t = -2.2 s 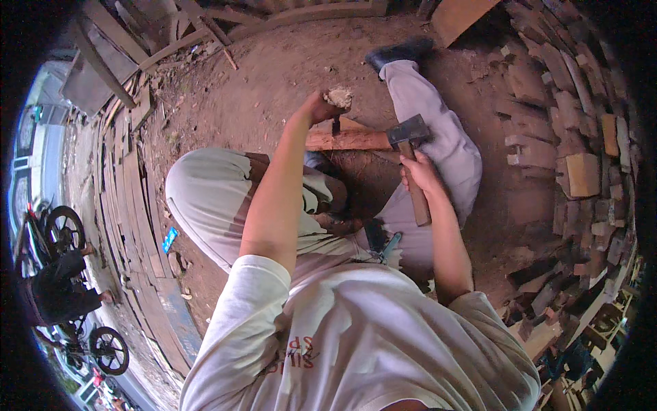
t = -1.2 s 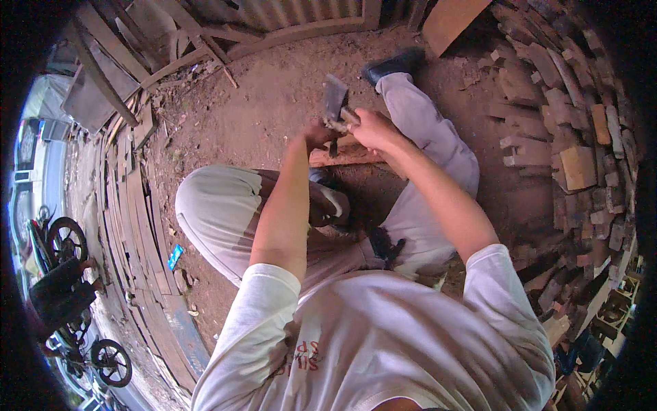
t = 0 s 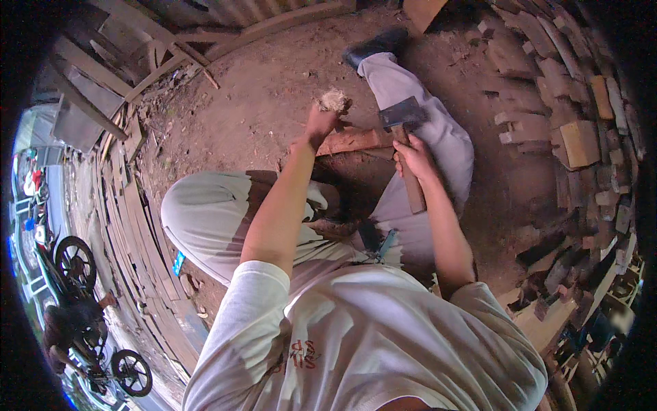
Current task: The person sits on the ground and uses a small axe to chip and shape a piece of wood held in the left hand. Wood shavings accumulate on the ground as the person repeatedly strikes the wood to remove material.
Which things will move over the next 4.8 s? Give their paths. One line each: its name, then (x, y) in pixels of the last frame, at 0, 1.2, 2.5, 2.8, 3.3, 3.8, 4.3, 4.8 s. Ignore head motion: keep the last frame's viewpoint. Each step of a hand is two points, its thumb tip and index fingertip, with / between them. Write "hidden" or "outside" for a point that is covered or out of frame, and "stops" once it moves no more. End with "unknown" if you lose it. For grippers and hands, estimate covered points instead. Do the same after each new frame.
small axe with wooden handle: (404, 142) (399, 141) (400, 88) (390, 75) (391, 80) (394, 80) (416, 86) (411, 74)
chisel with frayed wooden handle: (332, 111) (354, 118) (361, 110) (363, 108) (363, 112) (366, 116) (370, 121) (357, 130)
left hand: (345, 104)/(346, 101) (371, 115)/(368, 110) (370, 107)/(366, 106) (371, 103)/(369, 104) (375, 103)/(373, 108) (381, 109)/(375, 108) (384, 114)/(378, 113) (373, 122)/(368, 123)
right hand: (394, 142)/(397, 142) (394, 141)/(396, 142) (388, 92)/(393, 84) (377, 81)/(382, 77) (379, 77)/(384, 75) (381, 79)/(388, 80) (403, 88)/(407, 84) (395, 72)/(396, 71)

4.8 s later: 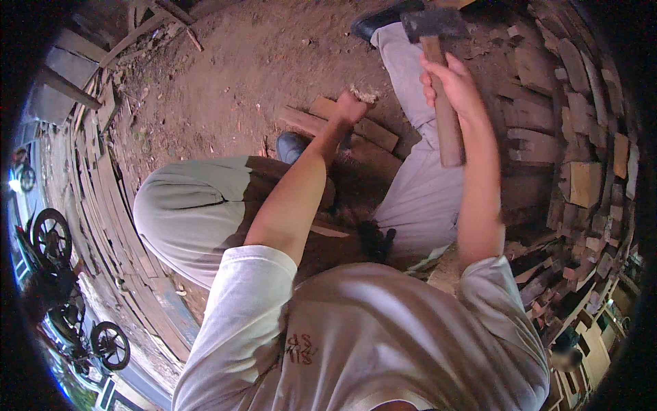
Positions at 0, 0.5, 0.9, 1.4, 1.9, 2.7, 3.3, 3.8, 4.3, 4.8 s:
small axe with wooden handle: (438, 70) (408, 145) (407, 145) (411, 140) (414, 143) (417, 146) (423, 146) (447, 175) (584, 207) (505, 108)
chisel with frayed wooden handle: (356, 111) (330, 138) (331, 133) (309, 112) (314, 116) (325, 123) (332, 121) (333, 52) (349, 52) (366, 53)
reddish wooden block: (320, 127) (320, 127) (328, 126) (341, 130) (349, 127) (311, 132) (319, 125) (332, 126) stops
left hand: (376, 106)/(369, 104) (348, 139)/(350, 131) (342, 135)/(348, 125) (318, 122)/(317, 112) (330, 128)/(324, 115) (346, 129)/(350, 115) (355, 125)/(361, 111) (353, 49)/(346, 49) (424, 8)/outside (391, 51)/(380, 41)
right hand: (422, 64)/(421, 62) (398, 140)/(399, 138) (393, 138)/(396, 138) (399, 131)/(401, 132) (403, 132)/(401, 133) (407, 135)/(407, 135) (415, 136)/(411, 134) (441, 169)/(431, 154) (584, 105)/(581, 120) (486, 76)/(476, 70)

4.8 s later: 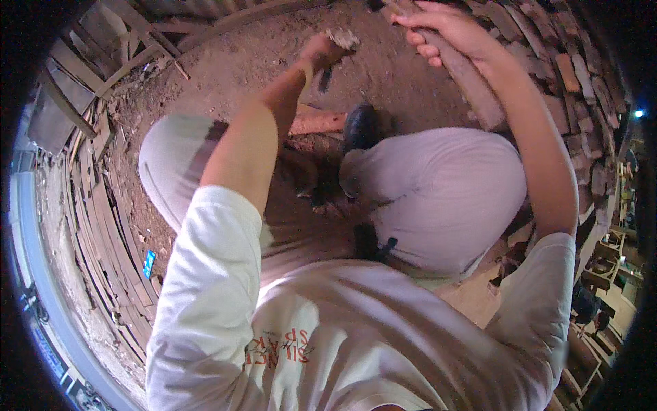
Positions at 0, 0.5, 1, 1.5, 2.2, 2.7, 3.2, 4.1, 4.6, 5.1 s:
small axe with wooden handle: (426, 36) (381, 42) (383, 60) (396, 64) (401, 19) (401, 30) (377, 46) (377, 50) (382, 30) outside
chisel with frayed wooden handle: (334, 58) (353, 82) (353, 90) (349, 90) (352, 93) (349, 94) (350, 90) stops
left hand: (352, 51)/(344, 47) (361, 83)/(357, 75) (359, 94)/(356, 87) (357, 94)/(351, 89) (357, 99)/(352, 93) (356, 97)/(354, 88) (358, 92)/(357, 88) stops
right hand: (401, 16)/(398, 21) (372, 48)/(372, 48) (376, 68)/(380, 67) (386, 70)/(390, 70) (387, 12)/(382, 10) (385, 24)/(391, 28) (365, 48)/(370, 49) (359, 52)/(367, 48) (364, 34)/(372, 33) outside

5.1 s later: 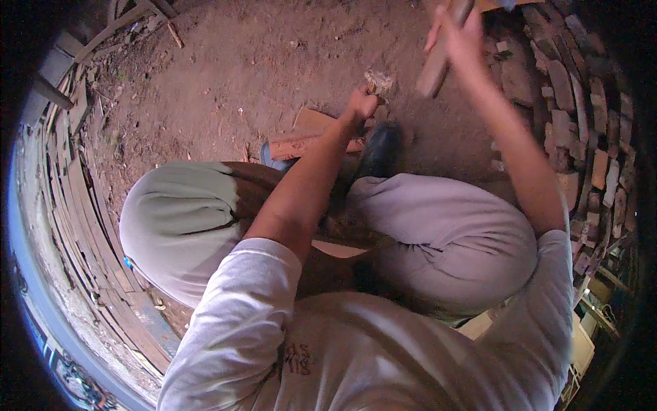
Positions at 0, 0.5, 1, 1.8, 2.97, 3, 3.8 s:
small axe with wooden handle: (455, 21) (461, 11) (426, 73) (451, 99) (465, 79) (462, 77) (443, 94)
chisel with frayed wooden handle: (374, 97) (364, 99) (375, 120) (384, 100) (394, 106) (394, 105) (397, 120)
left hand: (382, 100)/(379, 95) (375, 99)/(371, 96) (389, 118)/(388, 117) (398, 100)/(394, 93) (400, 107)/(398, 102) (401, 107)/(399, 102) (408, 126)/(408, 114)
right hand: (435, 4)/(444, 12) outside (423, 82)/(423, 74) (447, 104)/(447, 103) (452, 84)/(452, 81) (452, 79)/(454, 77) (436, 103)/(437, 95)

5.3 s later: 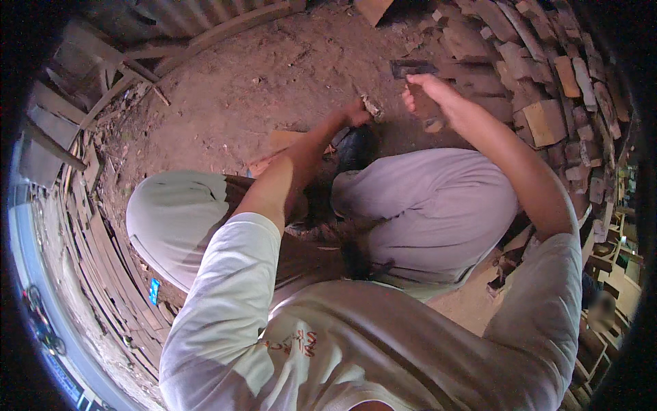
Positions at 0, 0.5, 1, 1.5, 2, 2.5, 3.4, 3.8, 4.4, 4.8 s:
small axe with wooden handle: (420, 87) (404, 87) (400, 88) (406, 86) (404, 87) (405, 88) (406, 92) (402, 87) (356, 56) (315, 92)
chisel with frayed wooden handle: (360, 117) (359, 114) (348, 113) (340, 142) (339, 143) (335, 141) (315, 125) (303, 104) (289, 111) (296, 122)
left hand: (374, 119)/(382, 109) (376, 114)/(380, 105) (358, 116)/(354, 111) (352, 155)/(348, 145) (345, 153)/(342, 145) (344, 151)/(343, 145) (337, 123)/(335, 116) (321, 90)/(315, 94) (309, 105)/(308, 93) (308, 118)/(307, 106)
right hand: (402, 82)/(402, 93) (389, 76)/(392, 85) (389, 76)/(393, 87) (391, 77)/(396, 86) (388, 77)/(392, 88) (388, 78)/(393, 89) (390, 83)/(394, 91) (385, 78)/(390, 88) (353, 66)/(351, 70) (313, 102)/(312, 97)

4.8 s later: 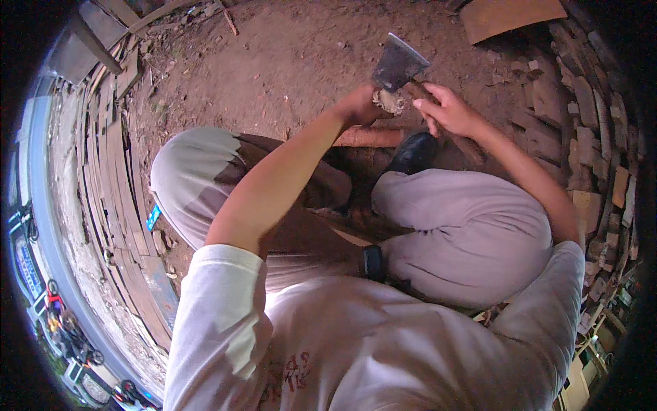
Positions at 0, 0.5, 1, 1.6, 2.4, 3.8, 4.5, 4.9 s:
small axe with wooden handle: (419, 92) (414, 94) (421, 112) (399, 105) (423, 72) (398, 101) (428, 61) (415, 84)
chisel with frayed wooden handle: (380, 109) (375, 113) (365, 115) (367, 113) (364, 104) (362, 116) (362, 106) (363, 105)
left hand: (394, 111)/(396, 99) (383, 117)/(386, 104) (375, 119)/(375, 109) (377, 115)/(377, 104) (377, 107)/(377, 98) (371, 115)/(375, 104) (370, 108)/(372, 99) (372, 107)/(373, 100)
right hand: (415, 102)/(411, 95) (404, 102)/(409, 103) (415, 121)/(416, 109) (394, 106)/(402, 103) (407, 72)/(417, 80) (394, 104)/(400, 100) (411, 54)/(421, 66) (397, 80)/(406, 86)

